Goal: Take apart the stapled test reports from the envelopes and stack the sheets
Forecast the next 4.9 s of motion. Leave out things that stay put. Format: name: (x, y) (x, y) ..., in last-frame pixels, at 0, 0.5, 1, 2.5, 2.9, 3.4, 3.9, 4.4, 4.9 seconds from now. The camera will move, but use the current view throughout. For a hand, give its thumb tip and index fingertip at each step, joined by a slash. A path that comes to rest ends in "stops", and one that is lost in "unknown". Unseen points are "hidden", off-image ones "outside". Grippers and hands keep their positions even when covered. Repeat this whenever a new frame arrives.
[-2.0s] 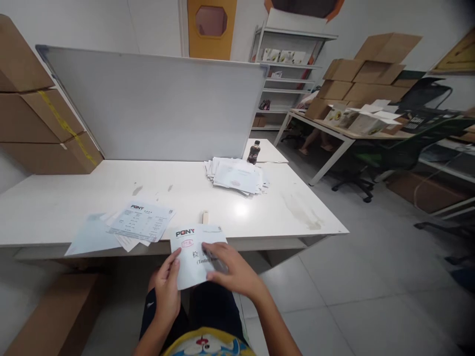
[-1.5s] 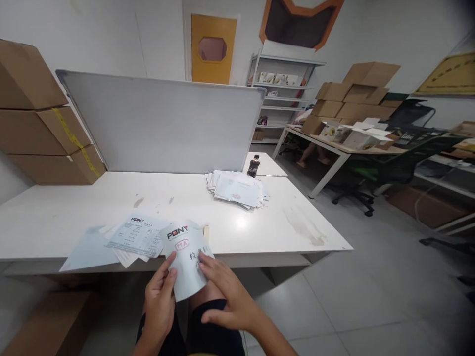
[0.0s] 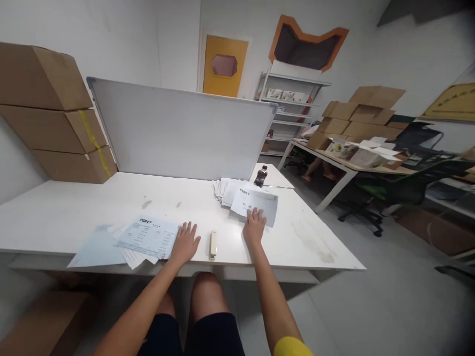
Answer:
light blue PONY report cover with red stamp: (254, 206) (248, 198) (248, 200) (250, 196) stops
light blue PONY report sheet with table: (148, 236) (148, 236) (148, 236) (172, 252) (211, 277) (231, 282) (228, 273) stops
right hand: (253, 220)/(251, 210) (250, 217)/(247, 207) (247, 218)/(244, 214) (236, 274)/(230, 269) (233, 306)/(225, 288) (250, 272)/(245, 261) (249, 259)/(246, 257) stops

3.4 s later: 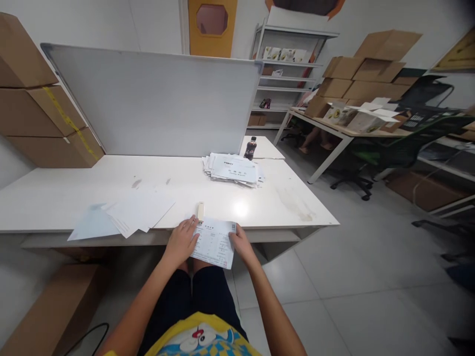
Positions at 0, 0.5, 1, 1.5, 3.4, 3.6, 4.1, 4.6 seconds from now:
left hand: (199, 234)/(201, 220) (189, 229)/(202, 216) (191, 230)/(201, 218) (195, 232)/(204, 220) (185, 248)/(182, 248) (198, 255)/(196, 252) (194, 257)/(194, 253) (204, 255)/(204, 254)
right hand: (230, 233)/(226, 226) (230, 224)/(228, 222) (230, 223)/(228, 223) (230, 223)/(228, 223) (237, 252)/(226, 249) (238, 253)/(234, 252) (236, 246)/(232, 244) (232, 231)/(225, 216)

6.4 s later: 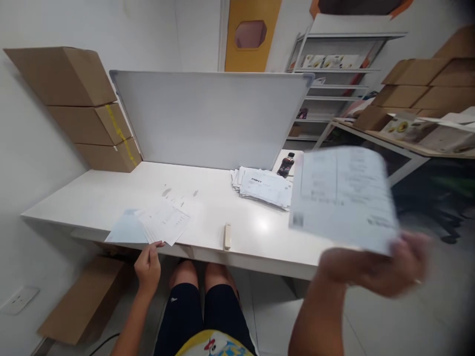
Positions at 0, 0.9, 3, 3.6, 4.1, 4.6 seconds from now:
light blue PONY report sheet with table: (341, 198) (274, 184) stops
white printed report sheet: (166, 221) (182, 225) (240, 282) (248, 281) (252, 268) (250, 266)
left hand: (154, 248)/(162, 245) (182, 249)/(185, 243) (221, 273)/(222, 272) (222, 274)/(223, 272) (224, 259)/(224, 256) (223, 254)/(227, 252)

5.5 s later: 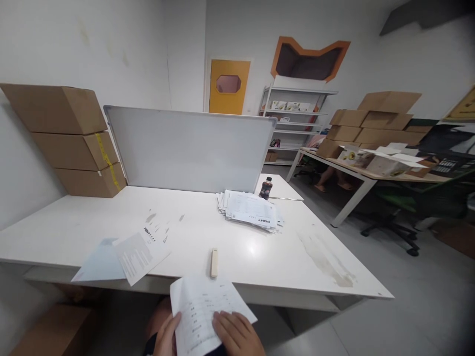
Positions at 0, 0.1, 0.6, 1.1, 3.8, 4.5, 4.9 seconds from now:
white printed report sheet: (208, 311) (217, 311) (297, 218) (259, 215) stops
PONY testing report cover with red stamp: (137, 255) (137, 255) (149, 255) (154, 269) hidden (223, 323) (233, 308)
left hand: (176, 311)/(178, 312) (174, 299)/(179, 301) (163, 279)/(164, 265) (154, 300)/(162, 285) unknown
right hand: (225, 338)/(211, 321) (240, 327)/(225, 309) (275, 239)/(270, 226) (259, 236)/(259, 224) (259, 282)/(256, 270) (259, 278)/(256, 267) (246, 275)/(240, 267)

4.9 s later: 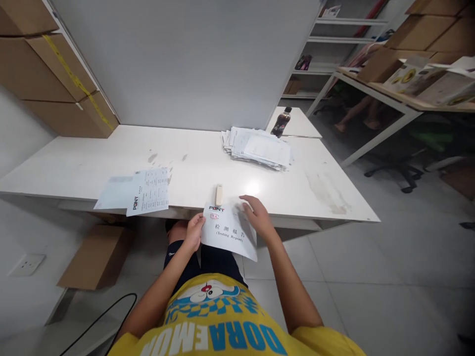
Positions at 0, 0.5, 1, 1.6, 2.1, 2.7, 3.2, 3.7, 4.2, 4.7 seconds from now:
PONY testing report cover with red stamp: (229, 227) (228, 217) (228, 217) (208, 230) (201, 230) (197, 229) (196, 230) (196, 231) (255, 222) (273, 153)
left hand: (207, 217)/(207, 215) (205, 213)/(205, 212) (205, 213)/(205, 212) (188, 227)/(188, 224) unknown
right hand: (243, 204)/(238, 198) (230, 210)/(216, 204) (223, 209)/(215, 206) (220, 250)/(214, 232) (225, 244)/(211, 231) (219, 243)/(205, 230) (217, 244)/(204, 232) (217, 244)/(204, 232) (278, 215)/(276, 203) (273, 158)/(271, 156)

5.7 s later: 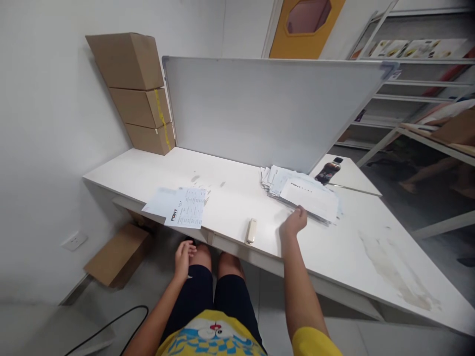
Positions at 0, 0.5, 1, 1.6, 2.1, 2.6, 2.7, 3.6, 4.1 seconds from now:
PONY testing report cover with red stamp: (310, 198) (311, 194) (309, 190) (316, 186) stops
pale blue PONY results table sheet: (187, 208) (196, 215) (180, 276) (230, 261) (238, 268) (258, 264) (258, 262) (259, 251) (247, 255)
left hand: (188, 243)/(193, 243) (178, 218)/(178, 224) (166, 259)/(165, 255) (206, 242)/(208, 240) (219, 243)/(219, 243) (237, 244)/(237, 241) (237, 245)/(237, 244) (244, 245)/(243, 243) (234, 245)/(232, 240)
right hand: (300, 210)/(302, 206) (295, 205)/(308, 201) (296, 193)/(292, 198) (296, 217)/(284, 216) (276, 273)/(279, 260) (294, 262)/(295, 247) (294, 263)/(294, 246) (260, 253)/(251, 228) (255, 246)/(251, 225)

